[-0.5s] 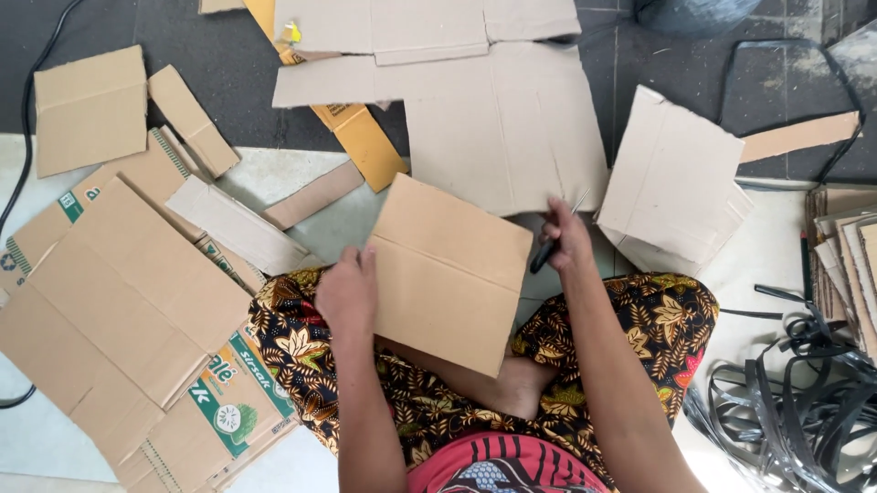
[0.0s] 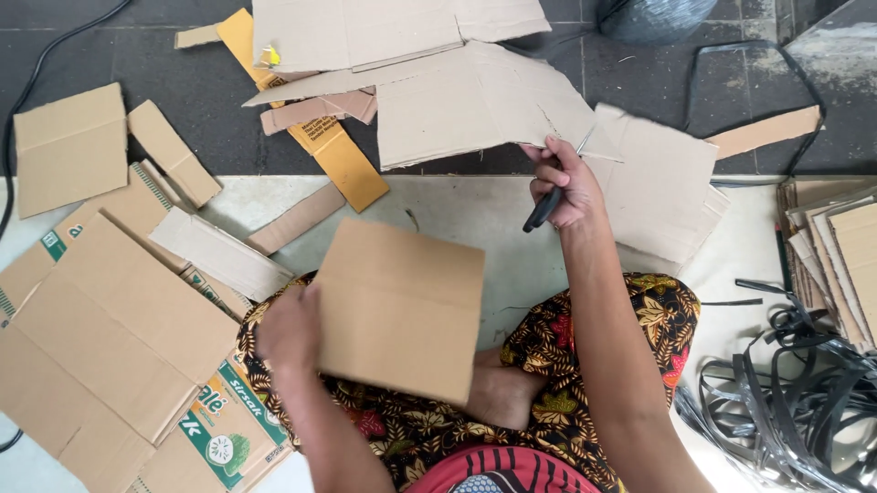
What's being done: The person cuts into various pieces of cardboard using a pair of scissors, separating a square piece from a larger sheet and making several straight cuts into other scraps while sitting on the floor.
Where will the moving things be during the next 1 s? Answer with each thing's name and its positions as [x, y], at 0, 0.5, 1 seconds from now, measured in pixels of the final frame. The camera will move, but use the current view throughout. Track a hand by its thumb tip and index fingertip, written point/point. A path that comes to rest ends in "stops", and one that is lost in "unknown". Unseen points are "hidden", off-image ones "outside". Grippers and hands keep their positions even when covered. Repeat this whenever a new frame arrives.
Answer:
square brown cardboard piece: [399, 310] [451, 259] [451, 259]
large grey cardboard sheet: [466, 103] [469, 153] [475, 163]
black-handled scissors: [558, 189] [536, 290] [527, 318]
left hand: [314, 288]/[314, 297] [472, 228]/[476, 230] [499, 229]/[508, 227]
right hand: [545, 137]/[546, 153] [502, 258]/[511, 261] [534, 334]/[538, 328]

